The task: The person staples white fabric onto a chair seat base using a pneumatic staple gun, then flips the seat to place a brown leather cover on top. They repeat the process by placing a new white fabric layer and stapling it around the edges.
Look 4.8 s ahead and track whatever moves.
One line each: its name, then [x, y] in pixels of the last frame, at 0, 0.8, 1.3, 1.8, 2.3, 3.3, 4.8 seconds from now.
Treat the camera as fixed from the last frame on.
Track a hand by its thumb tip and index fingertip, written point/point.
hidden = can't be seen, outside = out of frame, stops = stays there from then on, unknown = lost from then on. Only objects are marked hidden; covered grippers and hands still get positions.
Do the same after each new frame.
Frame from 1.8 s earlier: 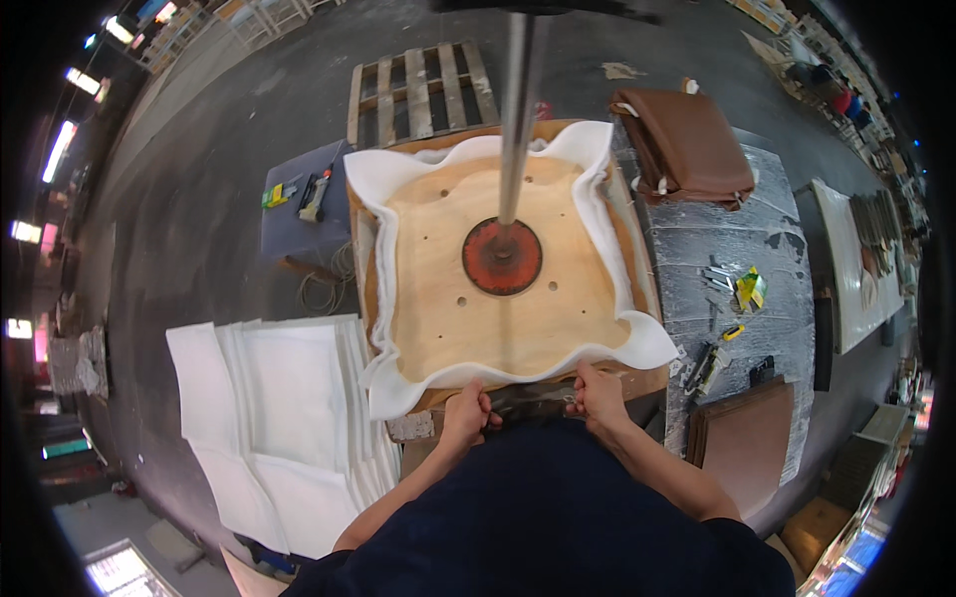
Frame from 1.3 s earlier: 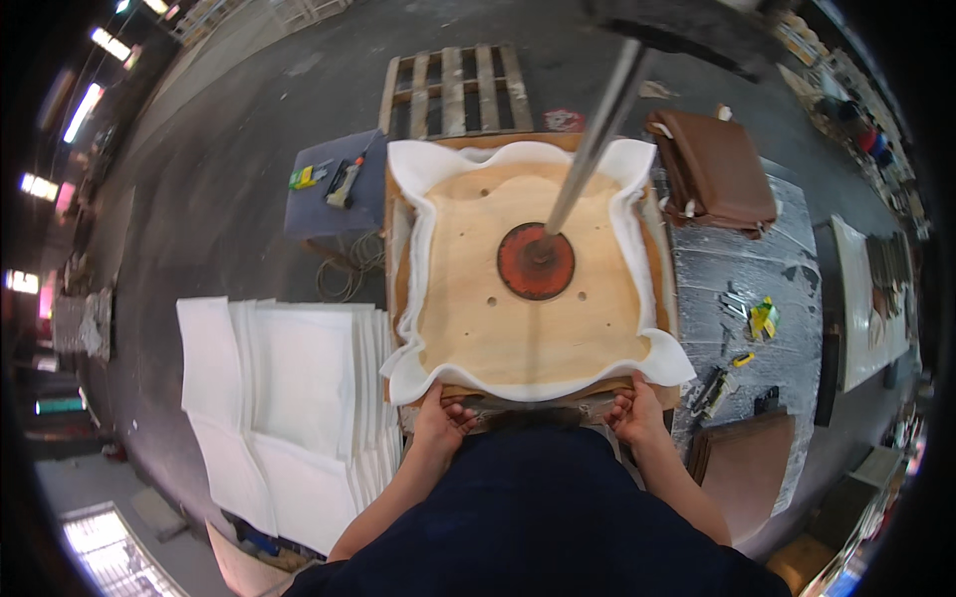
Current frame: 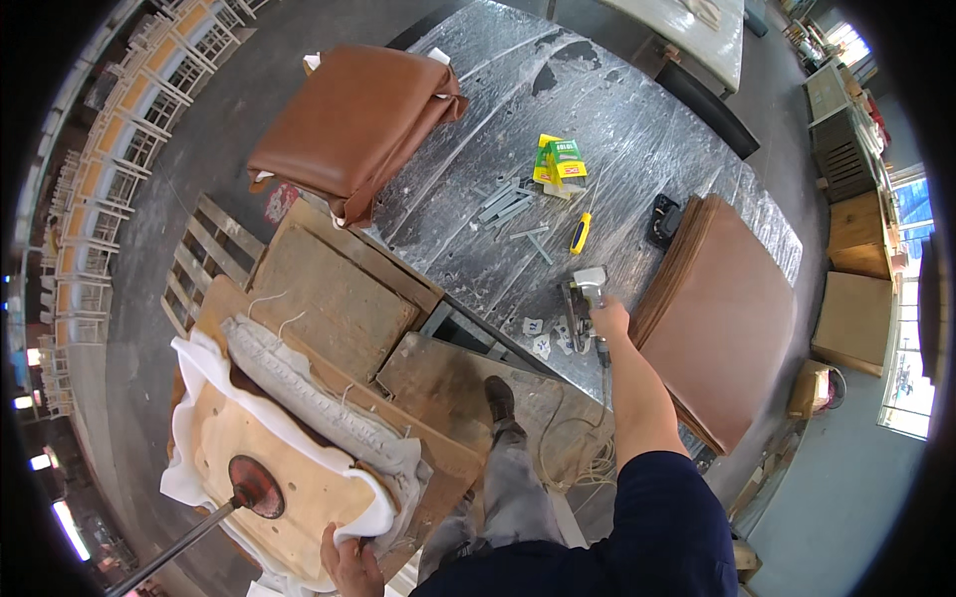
plywood chair seat with white padding and brown cover: [272, 481] [266, 497] [266, 497] [266, 497] [266, 497] [266, 497] [267, 508]
gray pneumatic staple gun: [584, 301] [549, 436] [496, 530] [506, 425] [484, 388] [482, 563] [495, 584]
left hand: [365, 543]/[354, 526] [391, 550]/[389, 532] [497, 562]/[513, 538] [520, 449]/[524, 426] [499, 409]/[496, 378] outside/[508, 559] [403, 550]/[381, 536]
right hand: [590, 307]/[601, 296] [543, 434]/[561, 409] [531, 467]/[487, 489] [531, 300]/[536, 307] [537, 279]/[543, 265] [526, 496]/[506, 481] [498, 589]/[494, 519]

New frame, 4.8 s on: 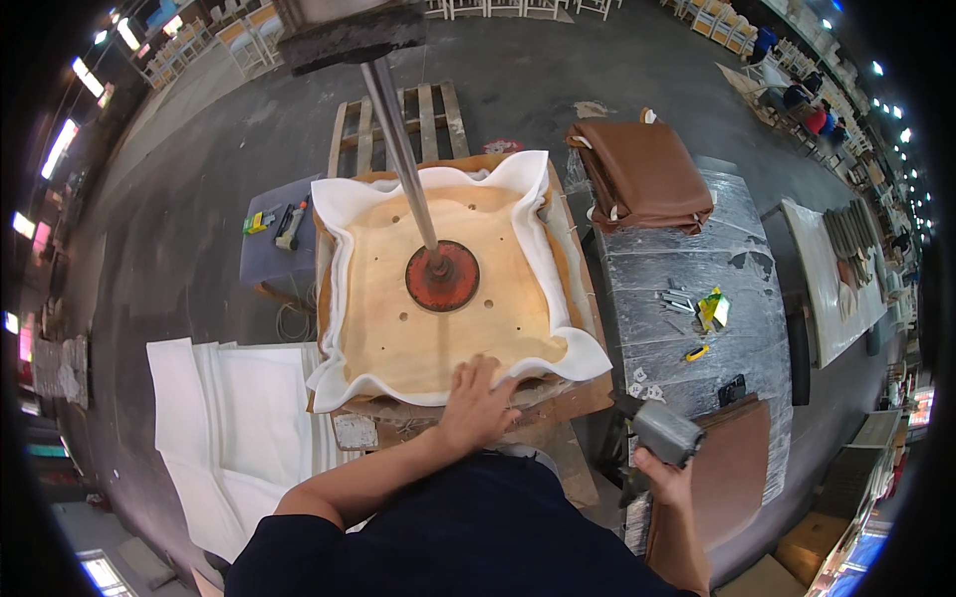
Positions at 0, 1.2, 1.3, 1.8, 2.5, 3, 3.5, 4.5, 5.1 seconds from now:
gray pneumatic staple gun: [657, 437] [561, 387] [562, 387] [557, 375] [550, 370] [546, 388] [542, 383] [474, 411] [465, 404]
left hand: [522, 414]/[520, 391] [524, 374]/[517, 370] [525, 373]/[517, 369] [524, 364]/[518, 366] [521, 359]/[516, 360] [432, 413]/[424, 396] [432, 406]/[422, 401] [444, 390]/[435, 392] [442, 390]/[435, 392]
right hand: [636, 455]/[649, 415] [540, 402]/[557, 364] [540, 400]/[556, 363] [536, 391]/[551, 356] [528, 383]/[544, 354] [521, 397]/[540, 357] [519, 390]/[539, 349] [449, 422]/[470, 388] [441, 414]/[463, 380]

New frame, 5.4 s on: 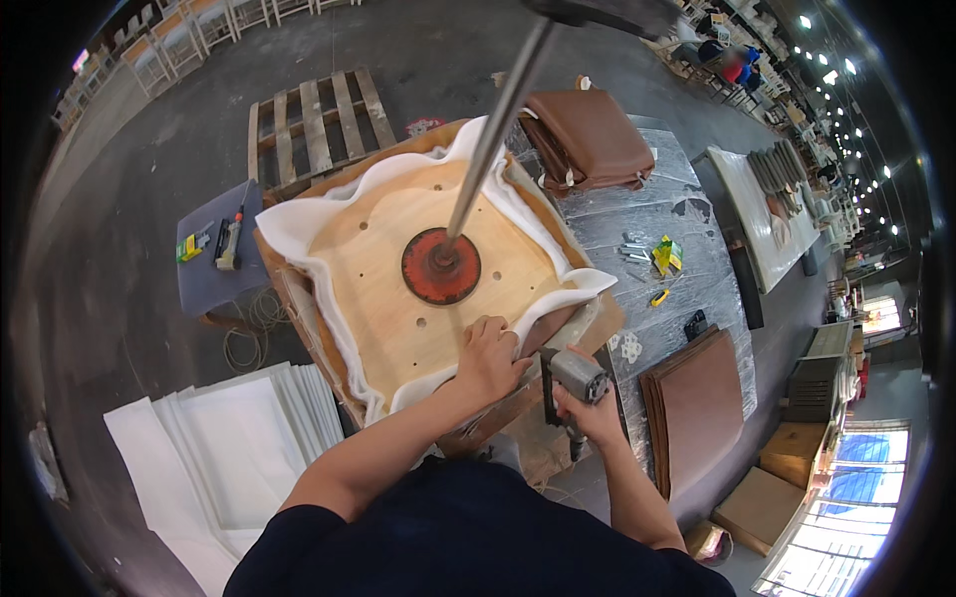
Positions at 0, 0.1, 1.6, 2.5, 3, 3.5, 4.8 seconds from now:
gray pneumatic staple gun: [574, 382] [583, 370] [569, 342] [560, 344] [556, 358] [554, 363] [559, 371]
left hand: [528, 362]/[513, 348] [539, 354]/[520, 341] [531, 346]/[524, 346] [528, 356]/[518, 354] [520, 361]/[512, 360] [515, 364]/[506, 359] [495, 372]/[483, 364]
right hand: [551, 392]/[567, 351] [563, 378]/[574, 340] [558, 363]/[554, 329] [548, 369]/[545, 328] [545, 380]/[541, 339] [541, 383]/[539, 342] [538, 390]/[543, 346]

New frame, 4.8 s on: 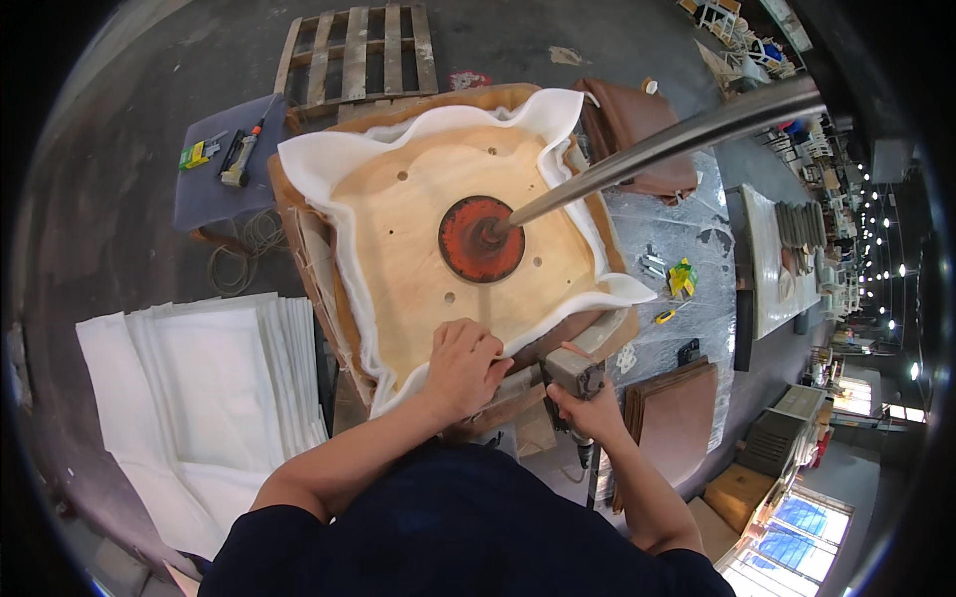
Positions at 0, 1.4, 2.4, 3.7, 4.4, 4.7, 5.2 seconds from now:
gray pneumatic staple gun: [572, 376] [547, 378] [543, 377] [535, 378] [526, 378] [527, 392] [633, 373]
left hand: [508, 364]/[497, 352] [507, 361]/[502, 350] [502, 363]/[497, 353] [491, 360]/[493, 341] [489, 372]/[486, 323] [409, 320]/[406, 282] [325, 311]/[342, 283]
right hand: [548, 391]/[561, 346] [525, 394]/[536, 351] [522, 393]/[533, 351] [512, 393]/[525, 348] [505, 399]/[517, 363] [513, 404]/[529, 359] [609, 379]/[643, 341]

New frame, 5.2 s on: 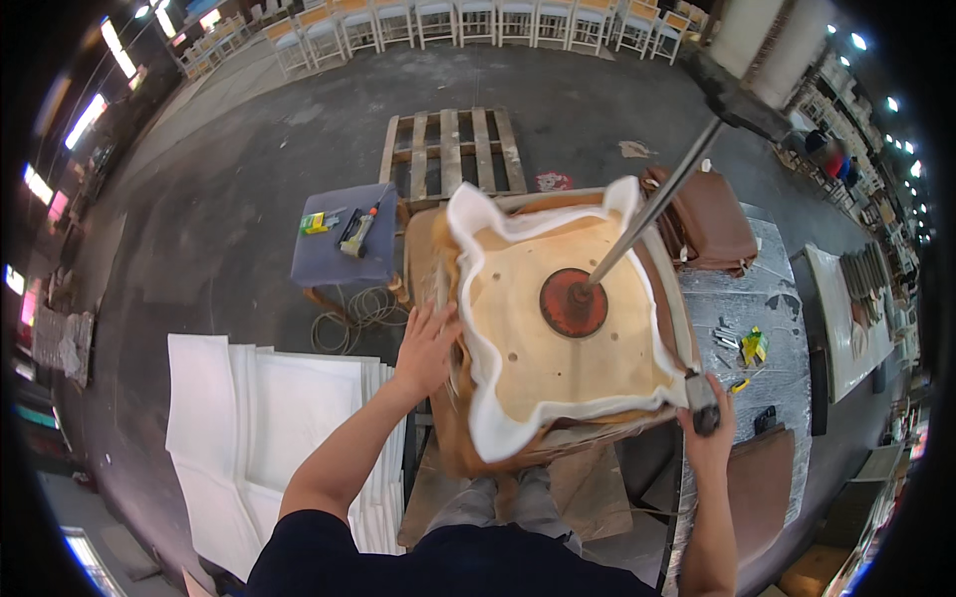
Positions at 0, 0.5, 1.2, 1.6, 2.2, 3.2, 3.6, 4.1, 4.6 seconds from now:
gray pneumatic staple gun: [702, 406] [606, 475] [648, 436] [648, 437] [656, 425] [650, 384] [649, 389] [651, 393] [642, 405]
left hand: [439, 349]/[457, 327] [523, 404]/[515, 397] [521, 421]/[511, 412] [610, 413]/[608, 401] [617, 387]/[606, 388] [617, 377]/[612, 382] [619, 377]/[610, 381] [594, 374]/[585, 375] [537, 423]/[533, 414]
right hand: [681, 416]/[708, 374] [585, 488]/[606, 445] [628, 440]/[650, 410] [627, 442]/[653, 409] [635, 437]/[654, 399] [632, 393]/[638, 376] [631, 399]/[639, 375] [632, 402]/[642, 373] [622, 412]/[639, 379]

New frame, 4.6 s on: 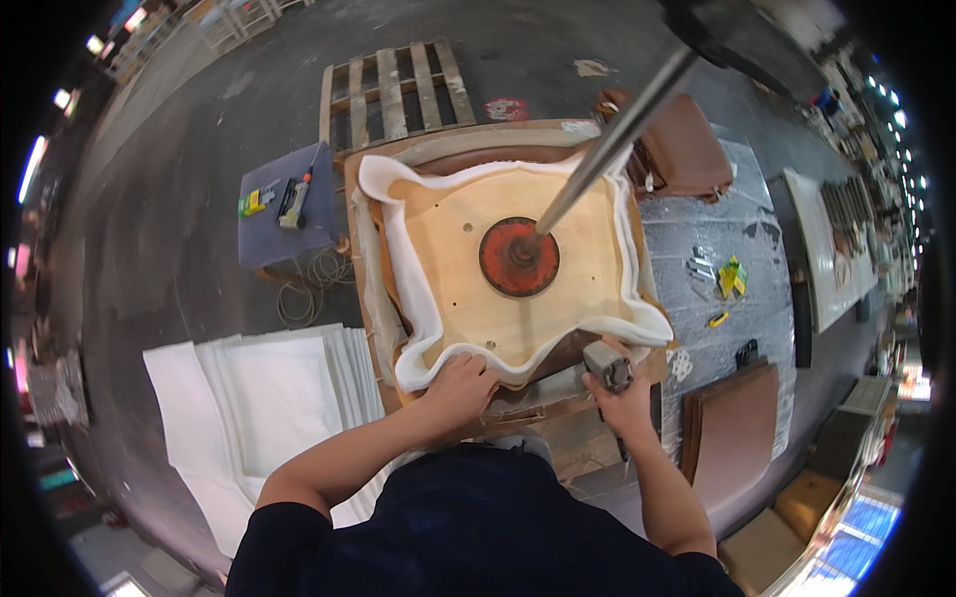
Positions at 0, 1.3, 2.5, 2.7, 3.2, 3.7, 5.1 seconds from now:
gray pneumatic staple gun: [606, 369] [568, 381] [623, 377] [634, 353] [623, 323] [619, 326] [637, 340]
left hand: [495, 392]/[490, 382] [527, 357]/[514, 358] [576, 329]/[563, 329] [584, 326]/[571, 323] [586, 323]/[582, 320] [587, 321]/[584, 321] [578, 329]/[571, 325]
right hand: [584, 378]/[601, 340] [541, 393]/[563, 359] [600, 389]/[618, 350] [616, 361]/[625, 324] [605, 341]/[609, 309] [601, 343]/[608, 311] [617, 354]/[624, 321]

